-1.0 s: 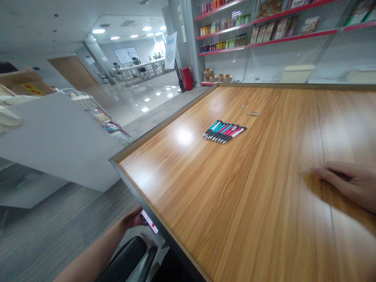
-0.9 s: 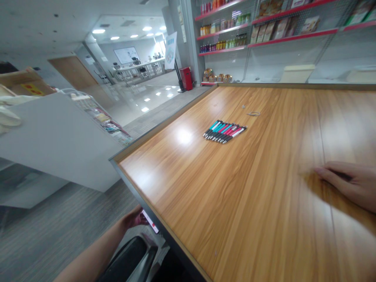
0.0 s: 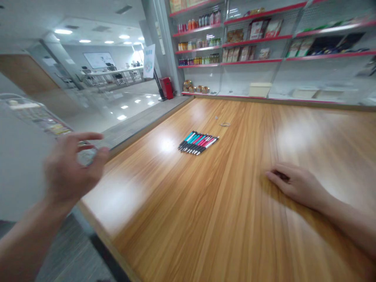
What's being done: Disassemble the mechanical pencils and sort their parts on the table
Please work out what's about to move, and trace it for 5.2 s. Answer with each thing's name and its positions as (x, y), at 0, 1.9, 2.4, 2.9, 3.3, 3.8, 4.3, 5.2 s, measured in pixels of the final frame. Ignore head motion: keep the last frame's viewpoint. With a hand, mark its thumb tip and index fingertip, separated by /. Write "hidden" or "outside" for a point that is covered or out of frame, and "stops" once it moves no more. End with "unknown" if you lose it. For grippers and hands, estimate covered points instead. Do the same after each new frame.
white mechanical pencil: (207, 146) (207, 146) (207, 146) (207, 146) (216, 140) (239, 160) (261, 166) (261, 171)
right hand: (270, 177)/(277, 181) (272, 176)/(276, 181) (271, 176)/(275, 181) (273, 176)/(277, 181) (274, 177)/(281, 183) (278, 171)/(278, 174) (277, 175)/(273, 173) (271, 174)/(275, 183)

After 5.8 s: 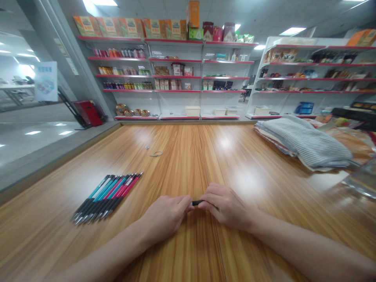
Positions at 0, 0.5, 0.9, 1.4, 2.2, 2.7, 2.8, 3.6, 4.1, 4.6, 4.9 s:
left hand: (190, 208)/(185, 212) (188, 207)/(186, 211) (187, 210)/(188, 212) (188, 208)/(184, 220) (187, 202)/(188, 207) (186, 201)/(188, 204) (187, 203)/(190, 202) (189, 208)/(186, 212) stops

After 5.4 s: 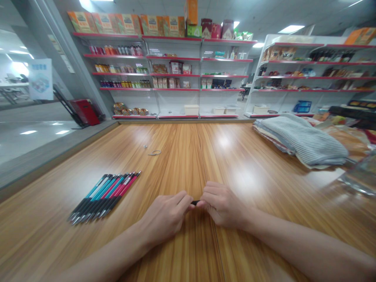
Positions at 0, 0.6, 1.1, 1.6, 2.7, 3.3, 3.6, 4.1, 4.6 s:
white mechanical pencil: (192, 203) (191, 203) (185, 197) (186, 200) stops
silver pencil tip cone: hidden hidden hidden (199, 196) (208, 185) (203, 185) (206, 184) (210, 183) (208, 182)
left hand: (189, 206)/(186, 212) (189, 207)/(187, 210) (183, 200)/(180, 206) (184, 203)/(181, 207) stops
right hand: (201, 203)/(210, 211) (200, 203)/(210, 211) (205, 198)/(211, 204) (201, 200)/(199, 198) (212, 188)/(207, 186) (211, 182)/(210, 185) (205, 189)/(200, 189) (212, 189)/(207, 181) (211, 183)/(208, 184)

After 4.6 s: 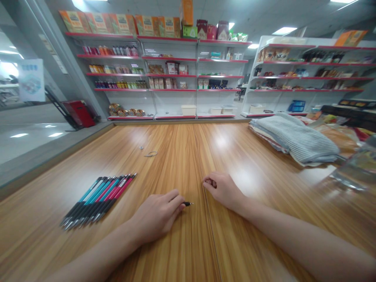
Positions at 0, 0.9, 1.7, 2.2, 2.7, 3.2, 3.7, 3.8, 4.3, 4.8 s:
right hand: (207, 183)/(204, 184) (205, 185)/(204, 184) (205, 183)/(204, 182) (205, 192)/(201, 183) (198, 203)/(202, 207) (199, 199)/(203, 205) (198, 203)/(200, 201) (198, 204)/(199, 200) (199, 203)/(201, 203) (198, 203)/(199, 198)

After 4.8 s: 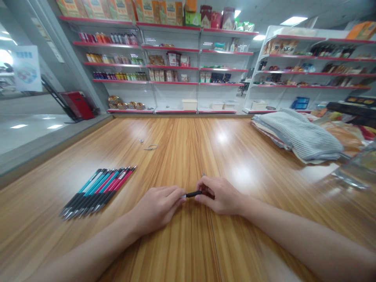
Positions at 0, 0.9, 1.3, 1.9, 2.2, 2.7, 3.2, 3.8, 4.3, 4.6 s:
white mechanical pencil: (184, 196) (183, 193) (182, 193) (183, 199) (185, 200) (185, 200) (187, 200) (188, 198) (193, 190) (193, 190)
black pencil grip section: (193, 193) (195, 191) (196, 190) (197, 194) (199, 191) (200, 224) (206, 207) (208, 212) (209, 209) (208, 204)
left hand: (182, 201)/(185, 199) (176, 199)/(187, 192) (177, 197)/(179, 198) (182, 202)/(174, 206) (182, 203)/(174, 208) (182, 204)/(175, 209) (182, 203)/(175, 208) (184, 200)/(177, 205) (191, 192)/(184, 198) (190, 192)/(183, 198)
right hand: (198, 197)/(199, 192) (200, 197)/(200, 193) (201, 193)/(201, 193) (201, 197)/(200, 194) (203, 194)/(202, 192) (207, 226)/(200, 222) (206, 223)/(218, 212) (209, 215)/(204, 212) (213, 225)/(206, 206) (211, 217)/(204, 201)

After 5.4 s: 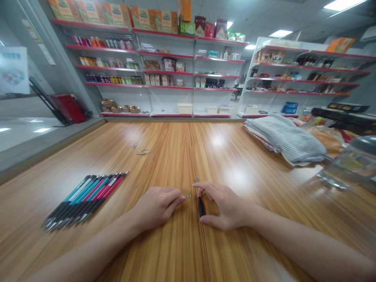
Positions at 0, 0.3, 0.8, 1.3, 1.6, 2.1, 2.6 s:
white mechanical pencil: (185, 197) (186, 197) (185, 197) (188, 207) (191, 207) (184, 196) (183, 196)
black pencil grip section: (201, 207) (201, 211) (202, 214) stops
small metal pencil spring: hidden hidden hidden hidden (195, 207) (200, 191) (198, 197)
left hand: (182, 200)/(174, 206) (182, 200)/(174, 206) (182, 199)/(174, 205) (184, 208)/(180, 213) (188, 210)/(184, 216) (181, 199)/(176, 206) (182, 199)/(176, 206)
right hand: (205, 223)/(195, 189) (205, 229)/(197, 187) (206, 233)/(194, 192) (203, 218)/(196, 197) (204, 211)/(199, 209) (205, 190)/(202, 192) (204, 194)/(199, 198)

